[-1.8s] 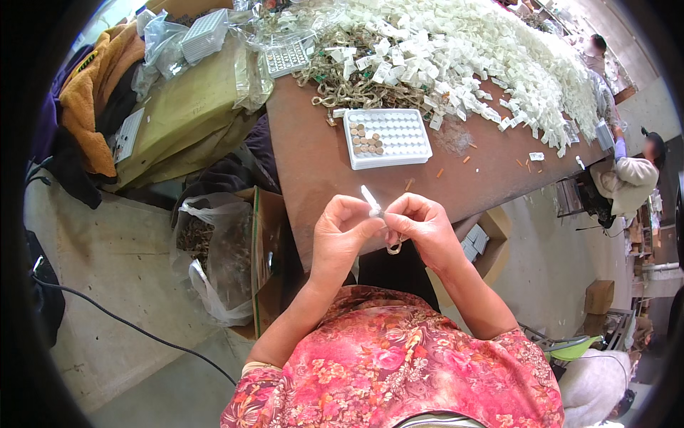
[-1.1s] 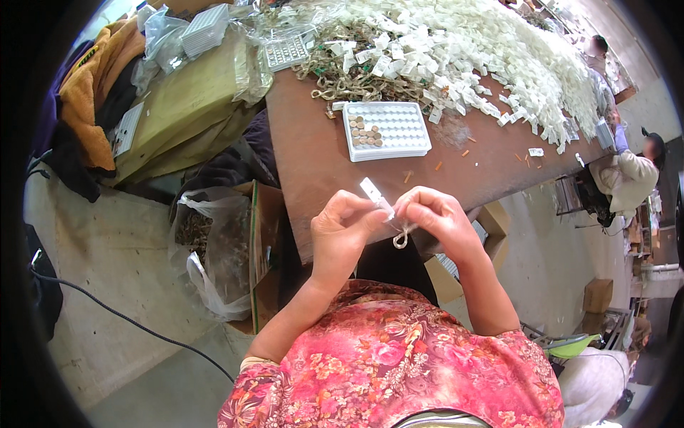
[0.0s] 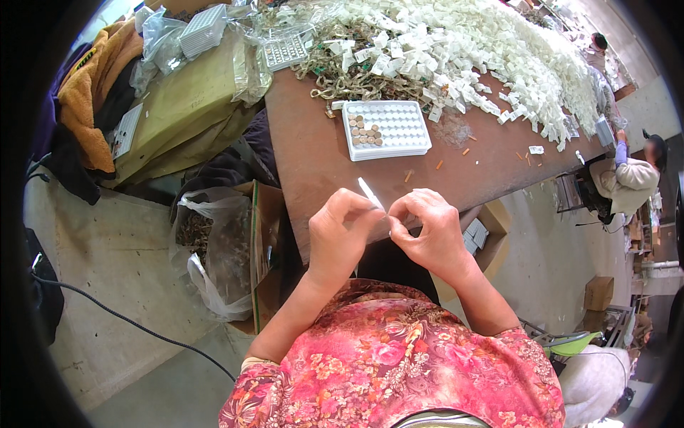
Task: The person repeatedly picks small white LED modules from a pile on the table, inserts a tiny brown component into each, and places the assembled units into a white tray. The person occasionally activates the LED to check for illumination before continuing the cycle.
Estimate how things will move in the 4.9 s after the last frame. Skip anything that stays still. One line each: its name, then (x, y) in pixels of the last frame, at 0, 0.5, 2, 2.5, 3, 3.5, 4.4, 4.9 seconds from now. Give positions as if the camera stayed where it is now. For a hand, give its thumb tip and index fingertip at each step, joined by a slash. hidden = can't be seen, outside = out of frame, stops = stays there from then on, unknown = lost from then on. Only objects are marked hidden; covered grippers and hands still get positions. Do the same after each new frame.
small white LED battery case: (370, 195) (365, 190) (353, 151) (357, 149) (357, 147) (351, 153) (354, 153) (357, 155)
coiled LED wire string: (384, 232) (372, 230) (366, 201) (368, 200) (361, 203) (362, 202) (363, 205) (369, 208)
button cell battery: hidden hidden (362, 118) (360, 161) (357, 163) (355, 165) hidden hidden
left hand: (376, 214)/(365, 208) (355, 197)/(356, 198) (342, 160)/(346, 152) (346, 162)/(349, 155) (345, 159)/(349, 153) (339, 160)/(342, 155) (344, 164)/(346, 158) (354, 166)/(355, 163)
right hand: (392, 220)/(399, 216) (376, 221)/(377, 217) (368, 114)/(366, 108) (373, 165)/(366, 160) (369, 166)/(357, 157) (354, 115)/(356, 110) (364, 167)/(363, 157) (374, 176)/(367, 162)

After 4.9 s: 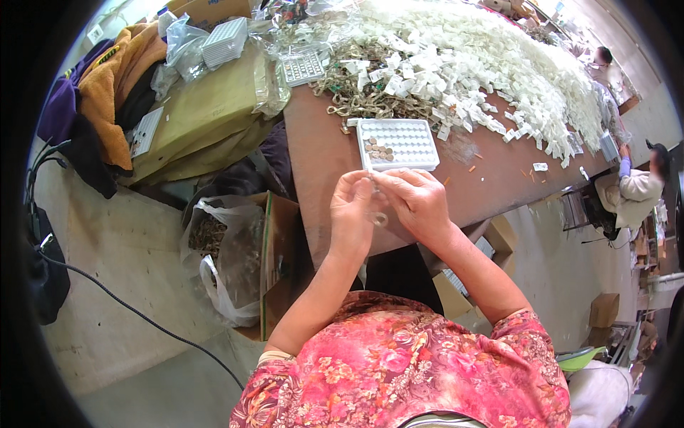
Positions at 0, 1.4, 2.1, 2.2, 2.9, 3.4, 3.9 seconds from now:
small white LED battery case: (370, 169) (394, 198) (391, 201) (393, 203) (385, 188) stops
coiled LED wire string: (379, 219) (386, 235) (400, 234) (398, 235) (389, 223) (387, 220) (382, 222)
left hand: (366, 179)/(367, 176) (378, 192)/(390, 189) (379, 192)/(399, 188) (382, 194)/(402, 191) (372, 185)/(379, 176) stops
right hand: (385, 189)/(379, 175) (403, 194)/(397, 182) (397, 210)/(393, 190) (400, 213)/(394, 193) (432, 195)/(425, 189) (427, 188)/(424, 184) (410, 200)/(410, 194)

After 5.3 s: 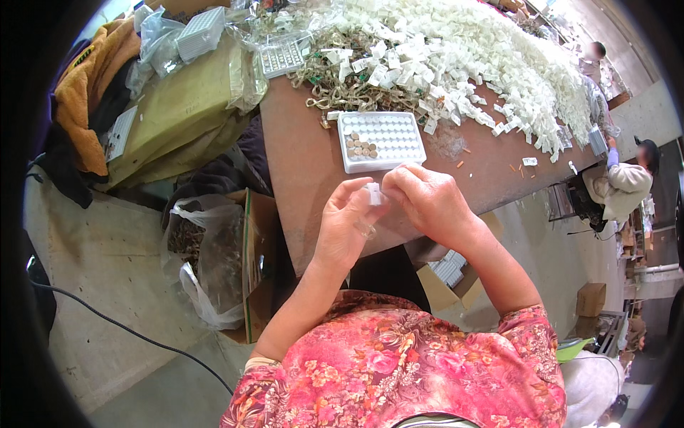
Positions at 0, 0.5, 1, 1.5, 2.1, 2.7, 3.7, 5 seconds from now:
small white LED battery case: hidden hidden hidden hidden hidden (312, 52) (370, 211) (343, 200)
coiled LED wire string: hidden hidden hidden hidden hidden hidden (457, 123) (405, 204)
left hand: (360, 190)/(368, 180) (363, 193)/(371, 182) (364, 193)/(374, 183) (361, 192)/(371, 184) (328, 34)/(321, 1) (324, 49)/(317, 50) (359, 192)/(379, 186) (360, 205)/(369, 191)
right hand: (391, 192)/(396, 185) (392, 193)/(397, 185) (390, 197)/(393, 192) (390, 198)/(390, 193) (426, 203)/(424, 195) (436, 196)/(433, 190) (467, 111)/(460, 113) (411, 197)/(400, 196)

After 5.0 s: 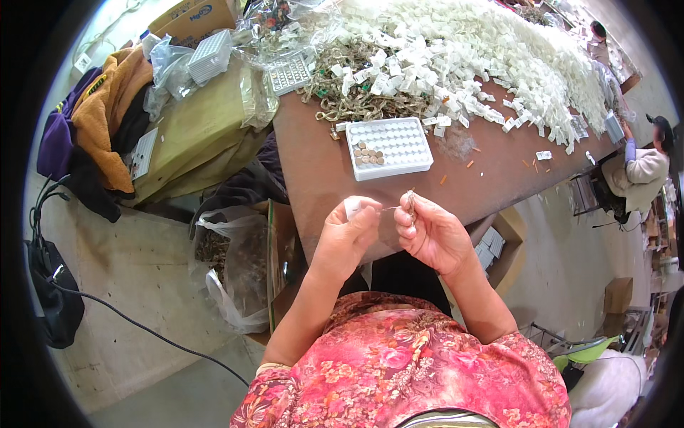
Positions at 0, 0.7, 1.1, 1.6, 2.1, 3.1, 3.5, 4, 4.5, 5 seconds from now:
small white LED battery case: (353, 207) (343, 208) (358, 218) (369, 210) (380, 202) (383, 204) (368, 205) (364, 207) (365, 207) (372, 205)
coiled LED wire string: (411, 208) (410, 212) (411, 223) (412, 237) (407, 245) (401, 239) (399, 233) (400, 251) (411, 220) (408, 236)
left hand: (368, 210)/(377, 197) (367, 209)/(369, 202) (388, 214)/(382, 210) (372, 213)/(384, 199) (384, 218)/(373, 210) (388, 220)/(379, 217) (378, 211)/(366, 214) (375, 211)/(363, 216) (379, 219)/(361, 219) (382, 217)/(367, 217)
right hand: (418, 200)/(406, 200) (418, 208)/(402, 208) (399, 221)/(399, 210) (409, 211)/(407, 205) (402, 214)/(398, 213) (403, 224)/(399, 224) (385, 242)/(398, 219) (398, 241)/(398, 238) (411, 220)/(405, 218) (404, 252)/(406, 229)

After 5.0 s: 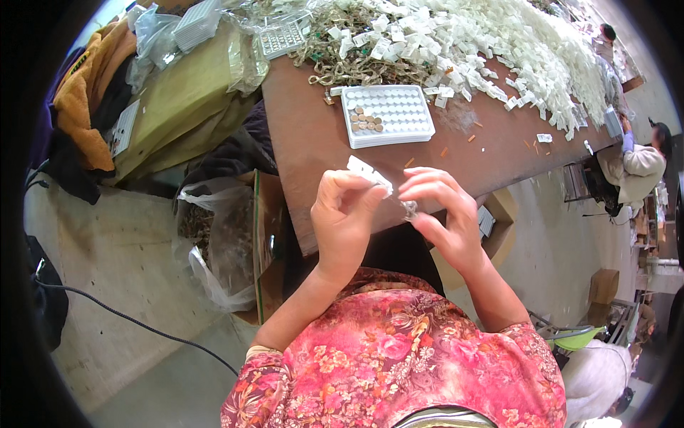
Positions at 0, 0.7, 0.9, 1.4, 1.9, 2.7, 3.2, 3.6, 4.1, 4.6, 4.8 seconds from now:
small white LED battery case: (370, 174) (379, 178) (377, 178) (369, 173) (353, 142) (358, 144) (361, 141) (363, 140) (364, 138) (357, 141) (356, 140)
coiled LED wire string: (409, 210) (402, 221) (397, 215) (386, 199) (375, 185) stops
button cell battery: hidden hidden hidden hidden hidden (380, 127) (366, 147) (364, 151) stops
left hand: (381, 189)/(364, 187) (391, 195)/(375, 191) (390, 196)/(375, 194) (365, 182)/(360, 183) (341, 149)/(348, 143) (342, 147)/(347, 144) (348, 149)/(351, 146) (350, 152)/(353, 148) (349, 152)/(352, 149) (342, 149)/(349, 144) (343, 148)/(347, 142)
right hand: (405, 228)/(407, 202) (403, 212)/(403, 209) (402, 208)/(403, 203) (384, 203)/(387, 199) (389, 124)/(388, 113) (387, 127)/(386, 126) (379, 147)/(375, 140) (376, 154)/(374, 149) (373, 159)/(364, 145) (382, 112)/(373, 96) (372, 111)/(364, 101)

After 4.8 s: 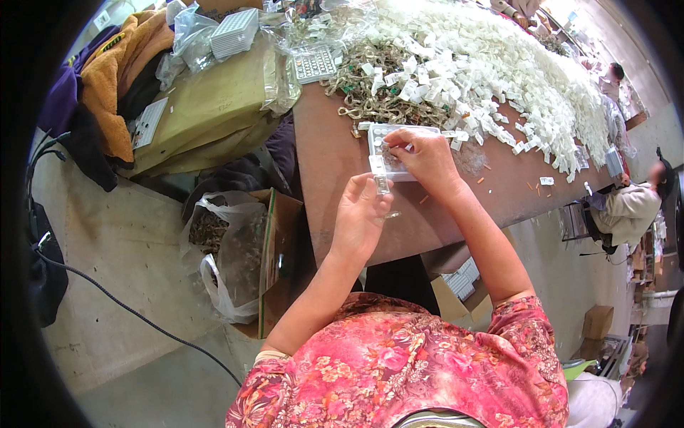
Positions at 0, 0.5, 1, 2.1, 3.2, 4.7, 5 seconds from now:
small white LED battery case: (379, 174) (383, 176) (378, 170) (407, 209) (413, 197) stops
coiled LED wire string: (391, 215) (392, 215) (390, 215) (411, 240) (411, 219) stops
button cell battery: (386, 147) (385, 180) hidden hidden hidden hidden hidden
left hand: (367, 180)/(371, 175) (372, 182)/(373, 177) (370, 185)/(373, 178) (396, 195)/(418, 195) (401, 196)/(407, 186) stops
right hand: (394, 148)/(388, 138) (391, 181)/(385, 164) (390, 199)/(384, 181) (411, 218)/(415, 201) (465, 175)/(467, 165) (460, 157)/(459, 153) (460, 165)/(459, 164)

